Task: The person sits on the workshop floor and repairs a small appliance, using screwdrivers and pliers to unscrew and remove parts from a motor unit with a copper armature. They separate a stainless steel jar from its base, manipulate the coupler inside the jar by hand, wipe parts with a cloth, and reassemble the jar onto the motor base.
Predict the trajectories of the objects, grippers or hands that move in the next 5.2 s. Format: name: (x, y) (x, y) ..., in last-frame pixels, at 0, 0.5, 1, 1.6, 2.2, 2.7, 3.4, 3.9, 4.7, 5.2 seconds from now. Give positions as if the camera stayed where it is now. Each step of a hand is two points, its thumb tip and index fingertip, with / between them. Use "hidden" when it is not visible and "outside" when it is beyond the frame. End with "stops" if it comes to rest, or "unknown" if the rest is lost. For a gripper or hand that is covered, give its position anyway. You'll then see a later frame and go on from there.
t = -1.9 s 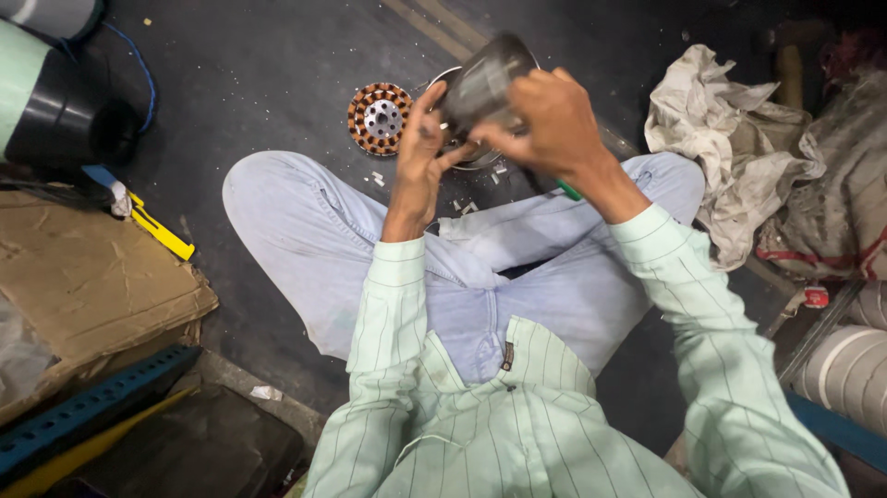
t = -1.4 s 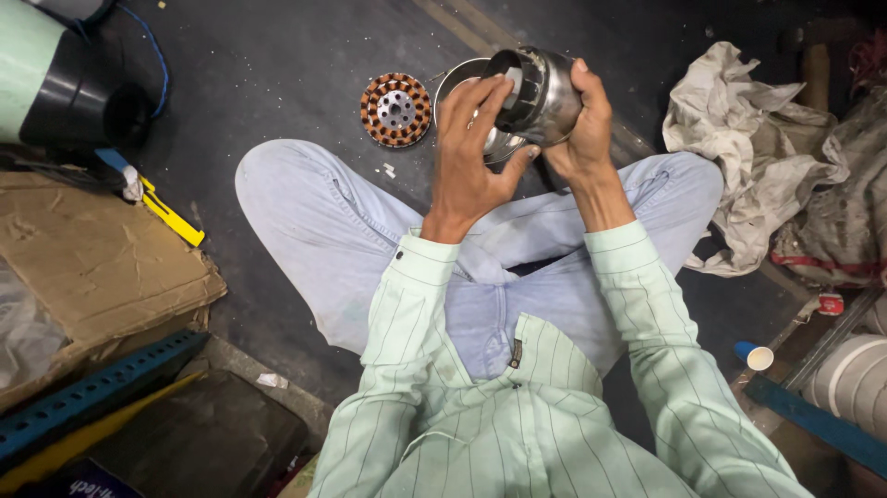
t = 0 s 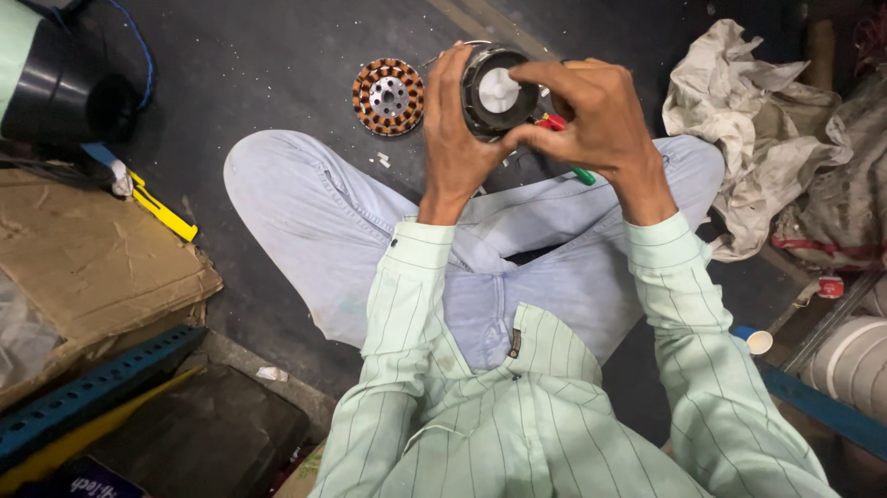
stainless steel mixer jar with black base: (498, 91) (490, 83) (491, 82) (487, 85) (488, 83) (485, 78) (486, 77) (482, 76) stops
left hand: (535, 131)/(463, 49) (516, 108)/(456, 43) (519, 110)/(456, 43) (525, 111)/(453, 44) (514, 113)/(456, 37) (511, 107)/(452, 30) (510, 107)/(453, 30) (507, 104)/(448, 28) stops
right hand: (511, 142)/(524, 79) (499, 124)/(517, 79) (503, 123)/(516, 76) (500, 128)/(506, 72) (500, 125)/(509, 73) (496, 120)/(506, 77) (495, 119)/(507, 79) (497, 120)/(508, 69) (491, 119)/(502, 79) (493, 123)/(497, 70)

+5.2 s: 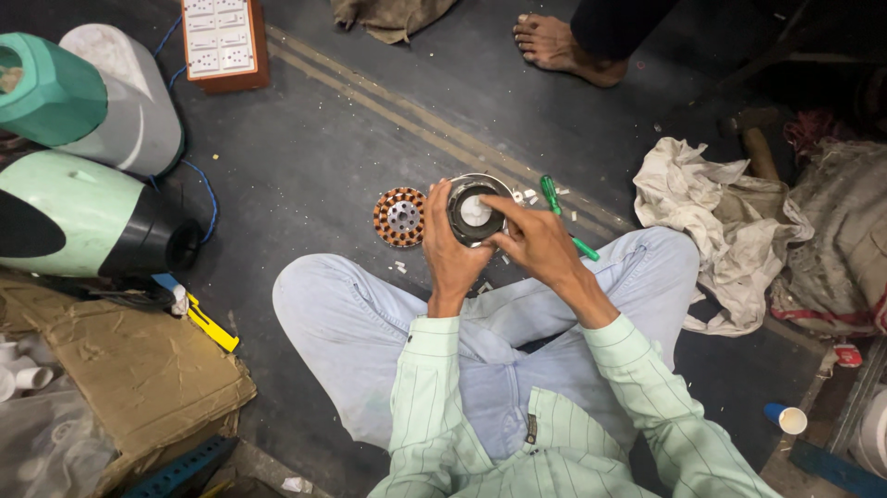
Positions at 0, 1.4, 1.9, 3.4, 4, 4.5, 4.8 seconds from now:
stainless steel mixer jar with black base: (475, 212) (476, 212) (475, 213) (430, 227) (440, 216) stops
left hand: (495, 227)/(447, 183) (493, 231)/(447, 182) (497, 230)/(446, 183) (385, 222)/(434, 190) (390, 217)/(418, 196) (408, 215)/(426, 206) (414, 216)/(423, 209)
right hand: (490, 242)/(489, 204) (491, 242)/(494, 208) (491, 243)/(494, 204) (549, 235)/(550, 216) (539, 214)/(537, 208) (452, 226)/(453, 211) (452, 227)/(448, 218)

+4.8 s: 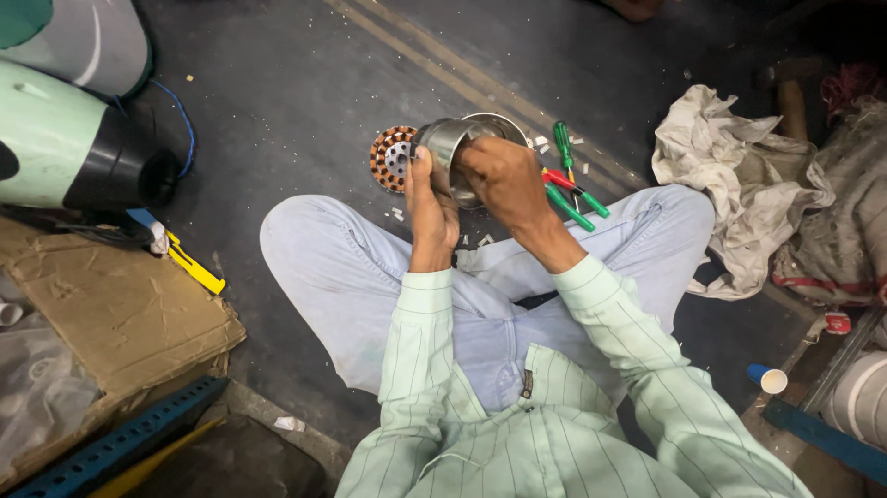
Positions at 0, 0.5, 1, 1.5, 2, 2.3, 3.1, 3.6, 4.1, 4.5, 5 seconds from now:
stainless steel mixer jar with black base: (446, 159) (447, 159) (447, 158) (445, 159) (444, 158) (448, 160) (468, 179) (473, 172) (463, 175) stops
left hand: (418, 155)/(428, 148) (414, 156)/(427, 148) (416, 152)/(424, 138) (414, 154)/(414, 140) (418, 157)/(414, 143) (421, 155)/(421, 140) (434, 153)/(453, 164) (452, 158)/(458, 165) (437, 155)/(456, 163) stops
right hand: (461, 167)/(457, 157) (460, 168)/(465, 163) (457, 168)/(459, 156) (459, 169)/(457, 155) (462, 168)/(463, 155) (467, 172)/(461, 158) (483, 196)/(473, 188) (482, 188)/(484, 171) (479, 185)/(484, 171) (479, 189)/(473, 176) (479, 184)/(474, 166)

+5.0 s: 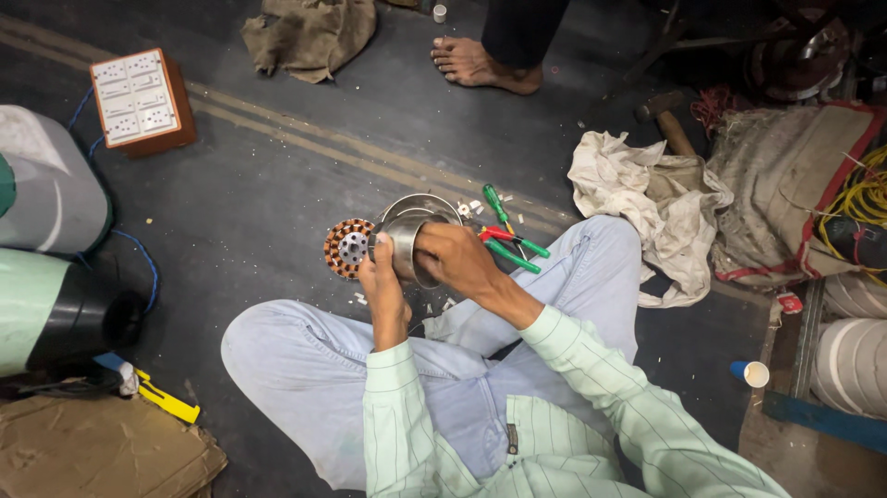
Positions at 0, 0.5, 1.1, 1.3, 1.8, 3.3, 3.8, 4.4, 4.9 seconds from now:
stainless steel mixer jar with black base: (405, 248) (409, 248) (409, 250) (408, 248) (408, 246) (426, 249) stops
left hand: (379, 239)/(397, 242) (383, 236)/(399, 243) (388, 239)/(399, 241) (386, 239)/(399, 240) (389, 241)/(399, 248) (420, 249)/(397, 232) stops
right hand: (420, 257)/(411, 243) (420, 254)/(424, 244) (421, 252)/(428, 243) (423, 255)/(425, 243) (426, 259)/(420, 241) (425, 254)/(420, 241) (432, 260)/(434, 236) stops

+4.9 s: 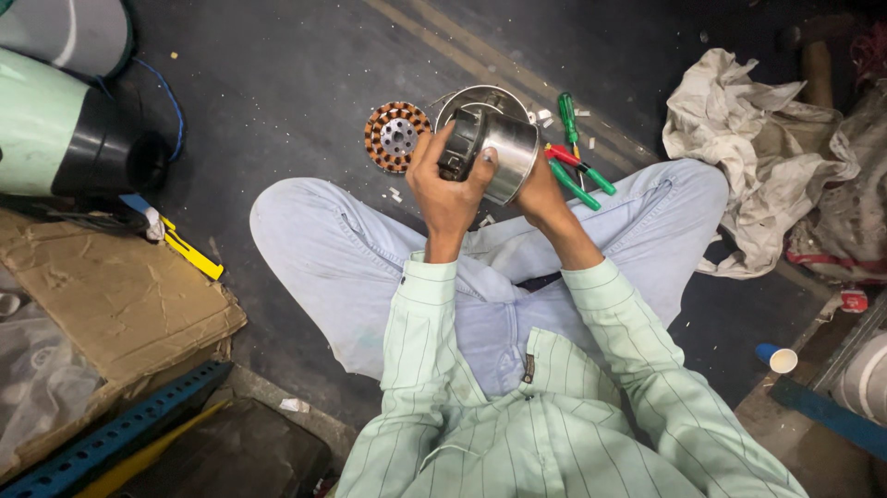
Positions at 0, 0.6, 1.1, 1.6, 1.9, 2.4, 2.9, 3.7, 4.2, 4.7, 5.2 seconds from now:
stainless steel mixer jar with black base: (491, 152) (433, 136) (446, 141) (471, 152) stops
small metal mixer blade: hidden (544, 115) (553, 104) (470, 157) (464, 155) (455, 153) (457, 152) (459, 150) (468, 150) hidden hidden
left hand: (493, 152)/(457, 123) (373, 135)/(385, 115) (385, 132)/(417, 117) (418, 129)/(449, 126) (428, 129)/(455, 137) (411, 133)/(437, 125) (409, 134)/(437, 127) (404, 132)/(428, 126) (419, 133)/(451, 130) stops
right hand: (487, 156)/(489, 138) (550, 110)/(552, 99) (554, 97)/(562, 95) (493, 160)/(485, 152) (477, 149)/(472, 138) (465, 158)/(464, 145) (463, 161)/(461, 147) (506, 158)/(492, 136) (480, 152)/(479, 139) (472, 158)/(462, 144) (472, 155)/(474, 145)

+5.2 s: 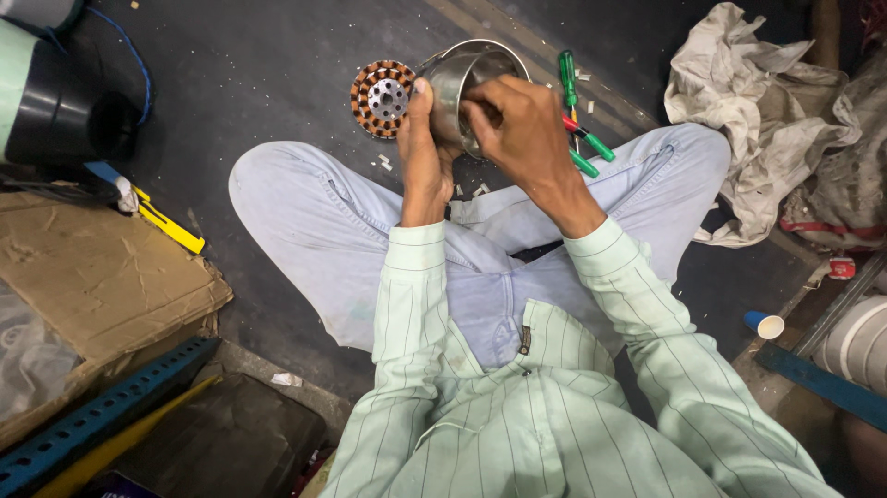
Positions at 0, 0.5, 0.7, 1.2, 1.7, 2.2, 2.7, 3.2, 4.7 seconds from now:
stainless steel mixer jar with black base: (464, 102) (466, 101) (464, 101) (464, 100) (466, 99) (468, 101) (463, 101) (468, 106) (437, 120)
pliers with green and red handles: (575, 134) (575, 134) (575, 134) (575, 134) (575, 134) (575, 134) (575, 134) (575, 134) (597, 101)
left hand: (415, 87)/(446, 90) (414, 85)/(447, 89) (411, 87)/(445, 87) (409, 88)/(438, 87) (411, 89)/(439, 85) (410, 84)/(440, 83) (414, 86)/(444, 94) (418, 90)/(445, 93) (370, 104)/(391, 78)
right hand: (469, 108)/(471, 97) (474, 114)/(468, 96) (480, 112)/(464, 97) (474, 111)/(468, 96) (471, 108)/(477, 98) (475, 113)/(469, 99) (471, 116)/(473, 100) (471, 112)/(477, 98) (581, 150)/(590, 139)

